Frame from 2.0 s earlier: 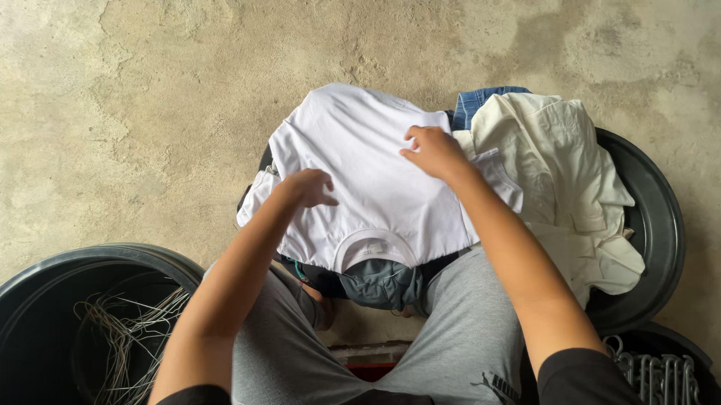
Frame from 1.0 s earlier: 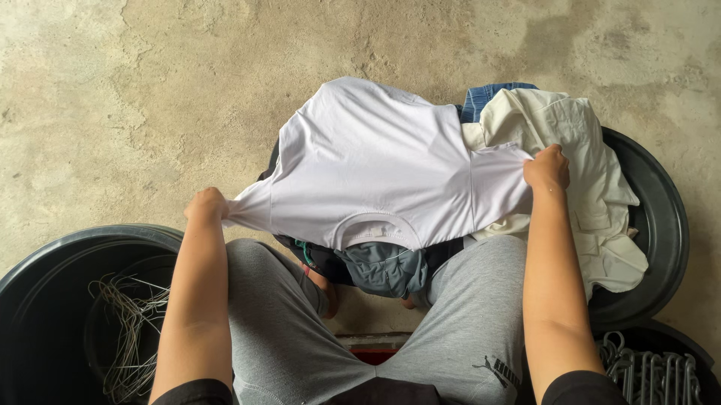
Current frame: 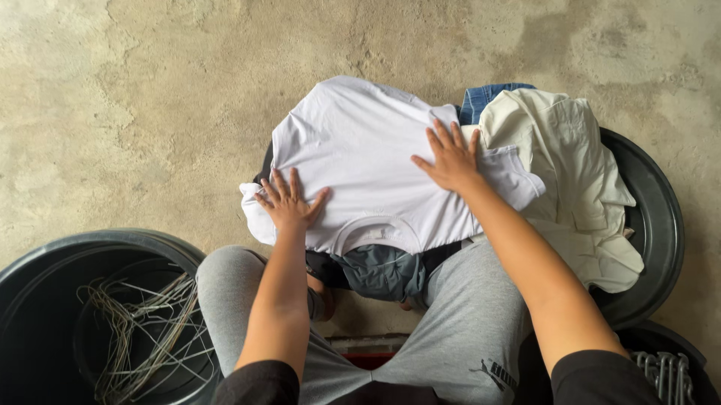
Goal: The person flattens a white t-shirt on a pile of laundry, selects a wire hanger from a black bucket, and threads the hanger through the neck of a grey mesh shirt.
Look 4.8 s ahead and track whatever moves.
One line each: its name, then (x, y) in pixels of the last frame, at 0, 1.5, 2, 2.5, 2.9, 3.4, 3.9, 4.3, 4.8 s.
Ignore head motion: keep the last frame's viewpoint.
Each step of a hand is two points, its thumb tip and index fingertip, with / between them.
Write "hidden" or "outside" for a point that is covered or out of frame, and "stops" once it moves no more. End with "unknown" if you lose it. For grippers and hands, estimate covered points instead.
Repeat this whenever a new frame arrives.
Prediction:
left hand: (326, 190)/(290, 169) (329, 177)/(302, 161) (259, 177)/(239, 164) (230, 178)/(204, 166) (329, 163)/(307, 115) (353, 184)/(326, 159) (347, 118)/(317, 83) (324, 170)/(306, 131) (362, 160)/(340, 122)
right hand: (411, 157)/(428, 127) (409, 159)/(423, 129) (505, 167)/(520, 167) (498, 132)/(514, 117) (326, 169)/(334, 131) (368, 174)/(377, 143) (347, 133)/(356, 100) (370, 129)/(397, 99) (355, 133)/(363, 104)

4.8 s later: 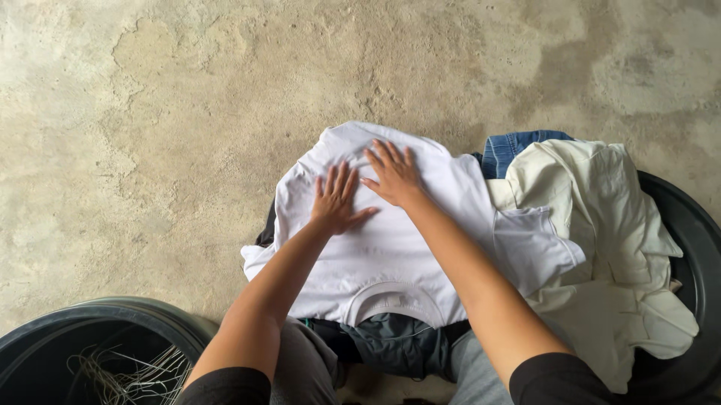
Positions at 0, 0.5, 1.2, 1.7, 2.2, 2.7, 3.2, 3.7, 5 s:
white t-shirt: (389, 225) (389, 225) (389, 225) (389, 225) (389, 225) (389, 225) (389, 225) (389, 225) (419, 248)
left hand: (374, 208)/(349, 165) (372, 232)/(351, 183) (364, 228)/(330, 181) (302, 259)/(265, 219) (319, 254)/(293, 208) (361, 209)/(335, 160) (332, 222)/(310, 178) (348, 227)/(332, 191) (458, 264)/(443, 234)
right hand: (365, 177)/(373, 145) (360, 207)/(373, 170) (394, 220)/(416, 173) (476, 232)/(501, 191) (495, 231)/(515, 190) (381, 201)/(387, 160) (402, 174)/(424, 136) (410, 183)/(417, 151) (458, 243)/(462, 235)

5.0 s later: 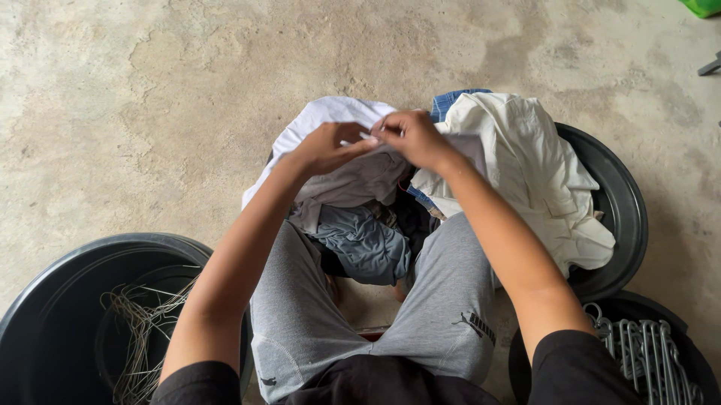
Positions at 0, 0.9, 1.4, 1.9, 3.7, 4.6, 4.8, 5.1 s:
white t-shirt: (349, 146) hidden hidden (374, 97) (382, 79) (379, 156) (387, 160) (388, 163)
right hand: (374, 134)/(379, 134) (376, 107)/(385, 100) (365, 109)/(368, 109) (389, 97)/(380, 92) outside (421, 111)/(426, 101) (415, 113)/(427, 100) (405, 117)/(422, 98)

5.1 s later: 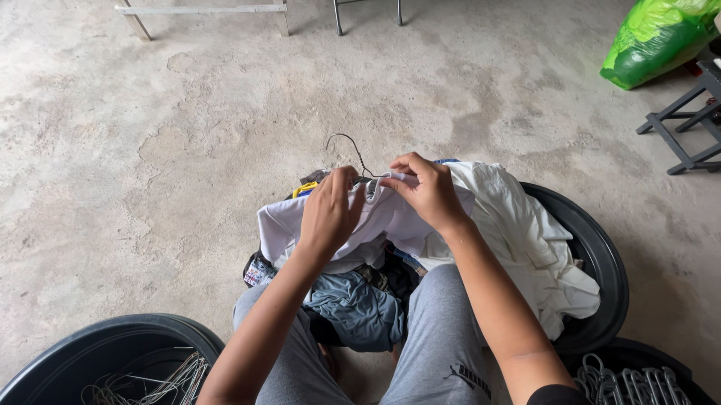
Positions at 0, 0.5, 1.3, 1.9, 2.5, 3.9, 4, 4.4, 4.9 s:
white t-shirt: (370, 223) (376, 222) (433, 160) (580, 145) (511, 201) (522, 192) stops
thin wire hanger: (365, 174) (361, 147) (310, 132) (476, 132) (425, 178) (451, 162) stops
left hand: (365, 187)/(353, 177) (403, 169)/(386, 158) (380, 66)/(351, 58) (506, 87)/(477, 93) (441, 165)/(435, 149) (490, 199)/(480, 165) (491, 197)/(480, 162) (511, 227)/(511, 193) (502, 229)/(500, 199)
right hand: (383, 183)/(395, 167) (408, 173)/(432, 153) (514, 221)/(511, 215) (707, 193)/outside (508, 208)/(524, 204) (505, 241)/(518, 236) (524, 260)/(541, 258) (498, 229)/(508, 217) (524, 266)/(539, 262)

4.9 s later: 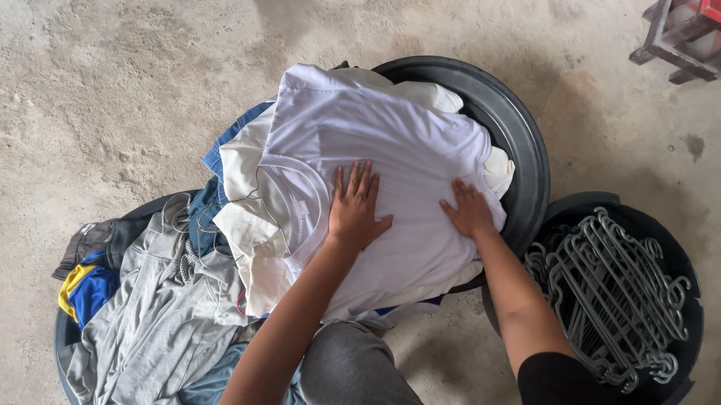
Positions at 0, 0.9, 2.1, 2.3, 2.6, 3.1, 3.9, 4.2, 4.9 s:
left hand: (393, 218)/(375, 172) (372, 191)/(341, 146) (381, 207)/(353, 161) (391, 227)/(372, 180) (387, 229)/(371, 183) (391, 235)/(370, 182) (270, 251)/(251, 218) (125, 375)/(100, 363) (173, 359)/(138, 345)
right hand: (442, 202)/(456, 183) (436, 185)/(457, 170) (419, 172)/(438, 150) (384, 221)/(388, 190) (437, 218)/(452, 196) (401, 195)/(407, 172) (406, 191)/(412, 171) (133, 352)/(122, 303) (185, 336)/(170, 303)

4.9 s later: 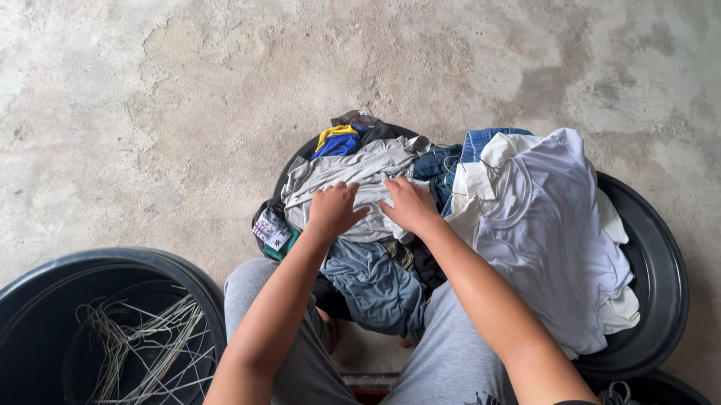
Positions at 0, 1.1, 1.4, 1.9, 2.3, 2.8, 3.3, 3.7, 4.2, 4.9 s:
light grey mesh-lined garment: (355, 186) (359, 185) (365, 192) (406, 178) (378, 195) (369, 200) (374, 187) (359, 193) (373, 197) (354, 162)
left hand: (367, 212)/(354, 189) (347, 181)/(337, 173) (370, 186)/(355, 169) (335, 180)/(345, 170) (312, 154)/(332, 154) (330, 171)/(315, 154) (371, 203)/(364, 165) (337, 171)/(335, 154) (364, 200)/(345, 169) (290, 133)/(294, 135)
right hand: (381, 206)/(386, 181) (392, 175)/(389, 156) (402, 161)/(396, 158) (490, 135)/(465, 133) (439, 163)/(429, 172) (417, 161)/(417, 162) (427, 139)/(406, 140) (410, 182)/(426, 153) (411, 163)/(401, 151) (430, 159)/(427, 142)

